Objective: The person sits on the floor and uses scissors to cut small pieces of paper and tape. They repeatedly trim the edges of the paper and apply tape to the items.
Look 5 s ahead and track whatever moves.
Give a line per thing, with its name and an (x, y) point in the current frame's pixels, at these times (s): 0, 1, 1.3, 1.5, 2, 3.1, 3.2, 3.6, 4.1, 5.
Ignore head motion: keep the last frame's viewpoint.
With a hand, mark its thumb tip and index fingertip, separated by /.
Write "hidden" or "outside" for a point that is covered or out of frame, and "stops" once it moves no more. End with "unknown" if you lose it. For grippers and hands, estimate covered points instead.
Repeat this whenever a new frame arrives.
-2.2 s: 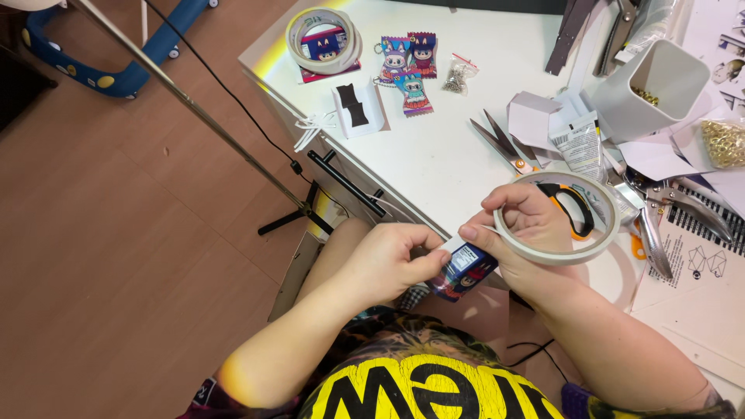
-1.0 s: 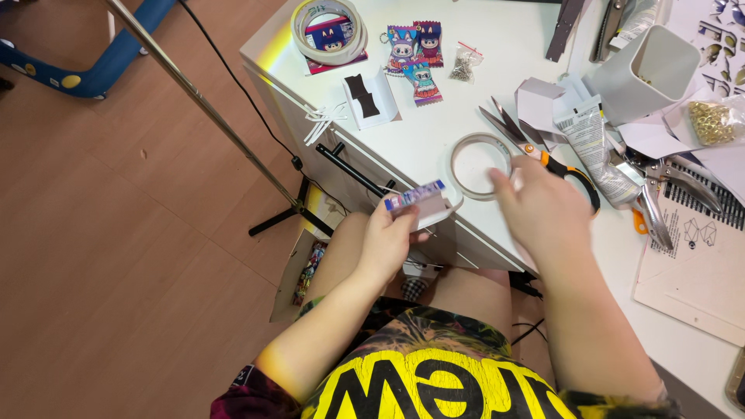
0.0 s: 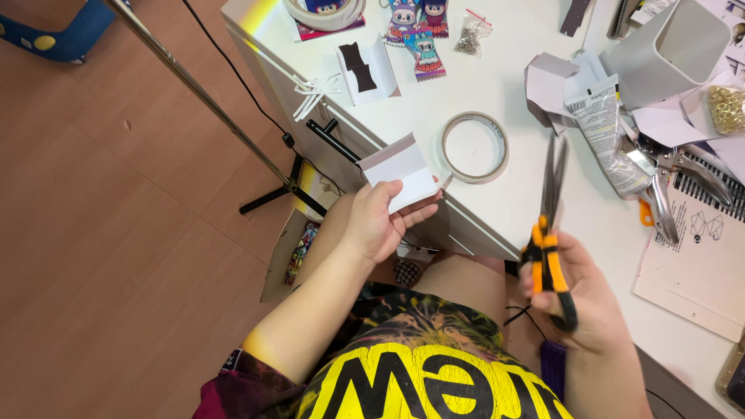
single roll of white tape: (474, 147) (474, 147) (474, 147) (474, 147) (474, 147) (474, 147) (474, 147) (474, 147) (474, 147) (510, 167)
folded printed paper card: (399, 173) (404, 177) (404, 178) (403, 177) (405, 179) (407, 181) (407, 181) (407, 181) (409, 182) (530, 165)
orange and black scissors: (546, 239) (464, 259) (461, 259) (460, 258) (461, 258) (460, 262) (460, 262) (459, 262) (458, 261) (446, 292)
left hand: (400, 183)/(417, 168) (403, 183)/(405, 170) (403, 185)/(405, 168) (402, 184)/(404, 168) (403, 184)/(406, 166) (405, 185)/(409, 167) (405, 185)/(409, 167) (405, 184)/(413, 166) (406, 185)/(416, 165) (511, 181)/(495, 198)
right hand: (536, 307)/(545, 237) (471, 297)/(449, 270) (469, 303)/(457, 270) (468, 303)/(457, 268) (469, 302)/(457, 271) (465, 298)/(447, 283) (461, 298)/(445, 286) (464, 305)/(452, 295) (463, 304)/(446, 266) (444, 330)/(438, 279)

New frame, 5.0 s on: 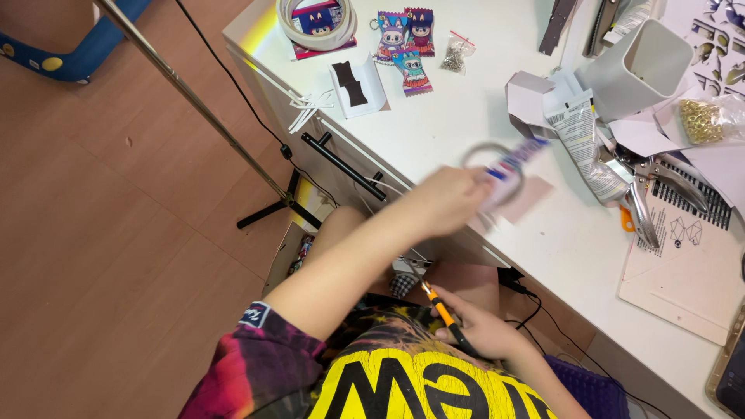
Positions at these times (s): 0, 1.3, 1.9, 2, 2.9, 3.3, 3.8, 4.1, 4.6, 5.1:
single roll of white tape: (491, 175) (544, 217) stops
folded printed paper card: (510, 172) (433, 186) (442, 192) (444, 193) (449, 199) (452, 199) (456, 200) (457, 202) (458, 204) (469, 208)
orange and black scissors: (435, 298) (458, 249) (464, 252) (464, 252) (464, 256) (464, 256) (468, 255) (467, 256) (470, 258) (483, 259)
left hand: (492, 187)/(479, 204) (440, 196)/(427, 200) (447, 201)/(432, 209) (448, 204)/(431, 211) (451, 214)/(437, 214) (454, 214)/(440, 215) (457, 213)/(440, 217) (460, 215)/(440, 219) (461, 217)/(441, 224) (464, 290)/(448, 178)
right hand: (434, 336)/(428, 286) (445, 309)/(436, 234) (454, 311)/(445, 245) (454, 313)/(444, 247) (445, 310)/(443, 256) (441, 302)/(441, 248) (441, 296)/(446, 247) (440, 294)/(447, 258) (438, 302)/(445, 249) (456, 310)/(462, 244)

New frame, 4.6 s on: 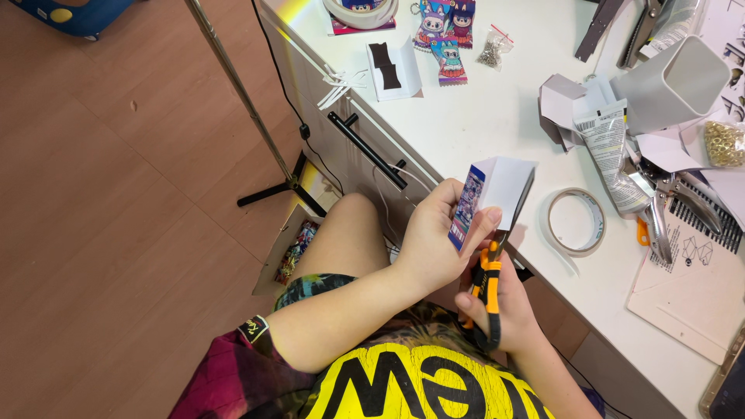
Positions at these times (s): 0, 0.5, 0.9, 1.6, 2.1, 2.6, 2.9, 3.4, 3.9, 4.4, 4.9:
folded printed paper card: (495, 198) (504, 203) (473, 196) (459, 213) (429, 207) (426, 212) (424, 214) (454, 257) (457, 263) (450, 263) (509, 180)
orange and black scissors: (492, 255) (504, 258) (483, 265) (485, 266) (505, 263) (483, 292) (482, 290) (491, 285) (495, 286) (490, 279) (405, 252)
left hand: (496, 211)/(474, 217) (494, 285)/(482, 172) (481, 190)/(478, 153) (475, 178)/(459, 188) (443, 161)/(437, 171) (449, 177)/(439, 182) (447, 177)/(435, 185) (479, 221)/(468, 229) (481, 230)/(472, 234) (477, 230)/(464, 232) (499, 156)/(505, 137)
right hand: (457, 296)/(466, 244) (474, 306)/(482, 241) (455, 312)/(461, 251) (461, 316)/(459, 253) (492, 313)/(480, 250) (484, 348)/(457, 279) (482, 347)/(456, 278) (468, 327)/(461, 272) (465, 314)/(464, 270) (460, 306)/(461, 259) (431, 274)/(412, 232)

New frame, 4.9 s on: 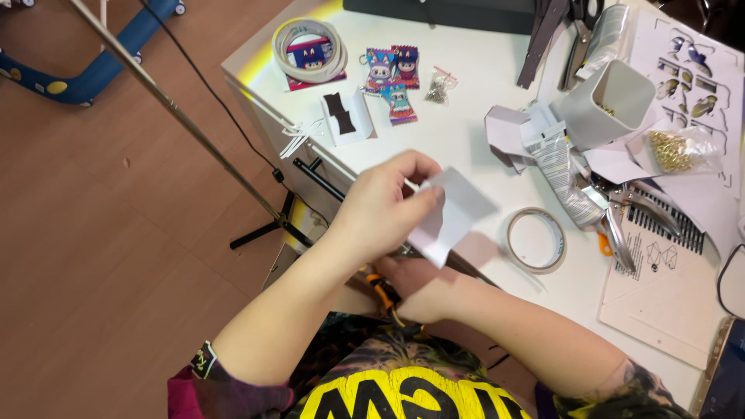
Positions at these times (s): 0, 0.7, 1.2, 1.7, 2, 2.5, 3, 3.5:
folded printed paper card: (449, 214) (515, 130) stops
orange and black scissors: (380, 285) (390, 302) (383, 274) (378, 271) (377, 273) (369, 273) (370, 279) (440, 226)
thin white paper trimming: hidden hidden hidden (362, 258) (357, 251) (304, 132) (304, 132) hidden
left hand: (437, 193)/(442, 176) (495, 121)/(486, 122) (480, 133)/(473, 108) (349, 276)/(348, 249) (350, 251)/(351, 250) (287, 141)/(293, 142) (314, 158)/(304, 138) (314, 171)/(306, 147)
right hand: (406, 305)/(384, 266) (400, 302)/(376, 267) (399, 289)/(373, 239) (412, 287)/(376, 242) (411, 290)/(375, 247) (410, 291)/(373, 252) (407, 289)/(370, 256) (484, 267)/(435, 208)

